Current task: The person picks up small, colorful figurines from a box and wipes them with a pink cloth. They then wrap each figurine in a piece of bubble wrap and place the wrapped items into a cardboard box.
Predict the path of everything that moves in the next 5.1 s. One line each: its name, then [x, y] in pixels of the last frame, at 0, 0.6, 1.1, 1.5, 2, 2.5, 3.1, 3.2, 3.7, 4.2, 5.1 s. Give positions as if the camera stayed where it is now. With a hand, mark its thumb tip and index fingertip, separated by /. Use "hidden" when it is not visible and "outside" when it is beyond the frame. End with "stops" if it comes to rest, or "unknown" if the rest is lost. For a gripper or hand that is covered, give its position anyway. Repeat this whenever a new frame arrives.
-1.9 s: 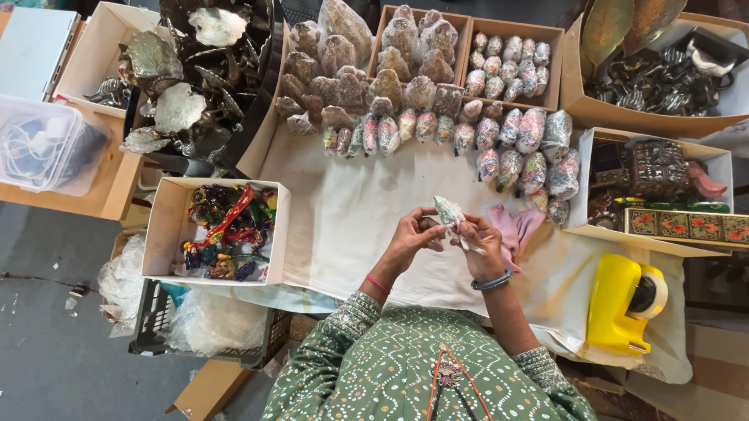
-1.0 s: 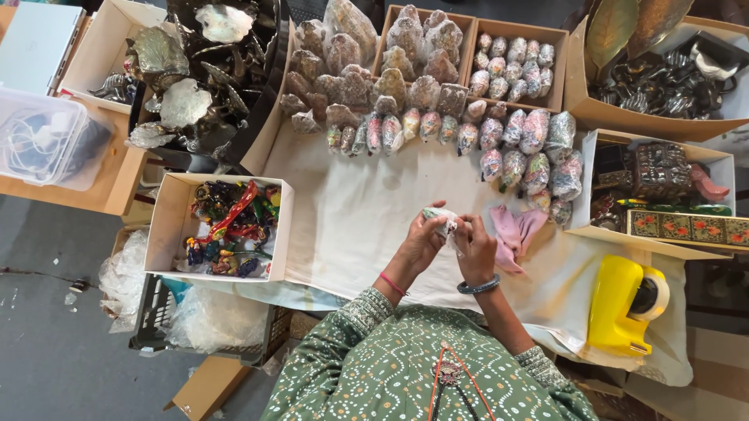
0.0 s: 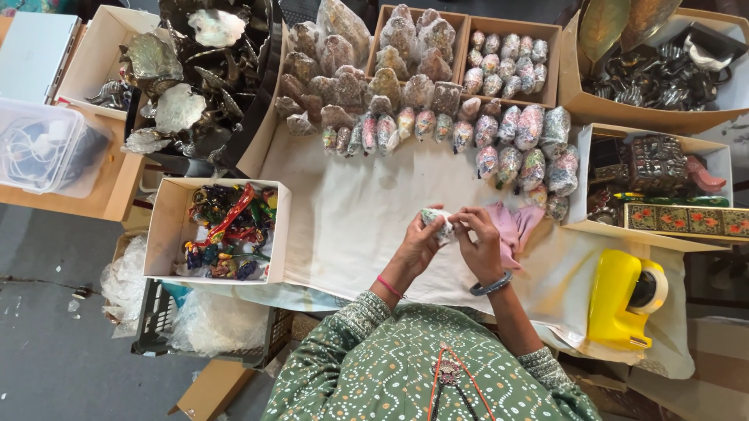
small painted figurine in bubble wrap: [439, 223] [442, 219] [438, 223] [443, 223] [441, 224] [442, 227] [439, 222] [440, 222] [444, 227] [446, 230] [448, 237]
left hand: [439, 217]/[440, 204] [438, 212]/[441, 205] [440, 215]/[441, 209] [443, 215]/[446, 212] [441, 216]/[423, 200] [443, 221]/[446, 209] [437, 215]/[436, 206] [437, 215]/[438, 205] [444, 222]/[445, 213] [440, 222]/[445, 210] [446, 231]/[455, 224]

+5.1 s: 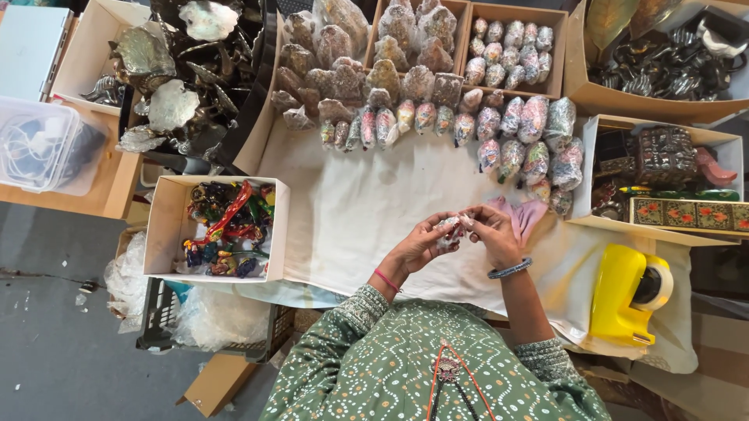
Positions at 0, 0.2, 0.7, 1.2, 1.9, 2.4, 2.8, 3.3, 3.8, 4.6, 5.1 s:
small painted figurine in bubble wrap: [449, 230] [447, 232] [446, 231] [442, 223] [453, 226] [452, 220] [459, 215] [450, 211] [445, 214] [447, 224] [444, 221]
left hand: [447, 225]/[456, 217] [446, 224]/[454, 217] [439, 223]/[449, 207] [434, 214]/[446, 204] [436, 216]/[440, 203] [445, 222]/[446, 202] [455, 236]/[451, 207] [445, 225]/[444, 197] [444, 224]/[443, 205] [445, 232]/[445, 217] [439, 225]/[442, 215]
right hand: [464, 219]/[462, 215] [461, 217]/[457, 213] [461, 221]/[455, 214] [454, 232]/[454, 215] [455, 232]/[460, 217] [457, 225]/[451, 221] [459, 219]/[462, 214] [449, 231]/[460, 214] [453, 215]/[461, 205] [449, 229]/[455, 219] [445, 225]/[451, 212]

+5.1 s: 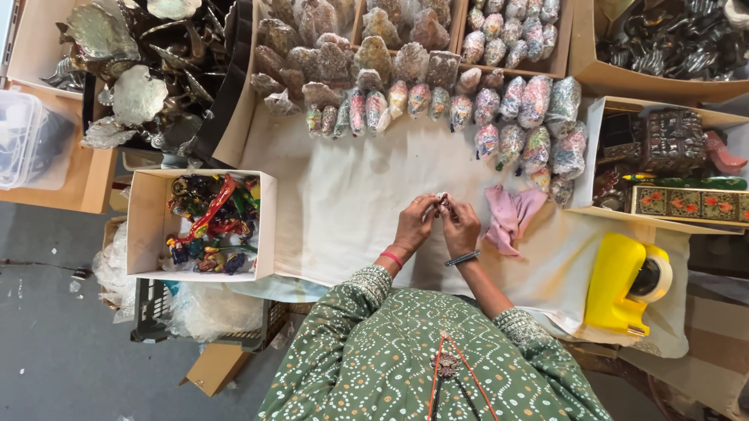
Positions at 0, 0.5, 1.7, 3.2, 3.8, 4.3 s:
right hand: [441, 208]/[447, 194] [449, 211]/[452, 207] [459, 206]/[463, 199] stops

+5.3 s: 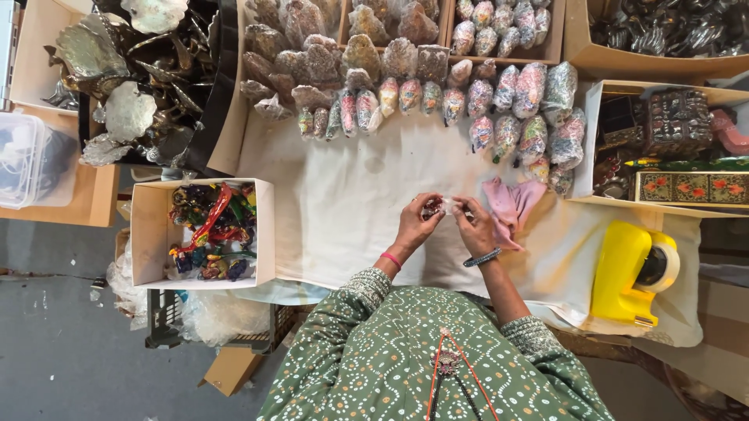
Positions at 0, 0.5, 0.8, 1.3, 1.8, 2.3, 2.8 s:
right hand: [454, 207]/[453, 196] [448, 204]/[448, 200] [441, 206]/[438, 201] [444, 206]/[451, 200] [447, 211]/[451, 197] [439, 209]/[441, 197] [445, 218]/[440, 200]

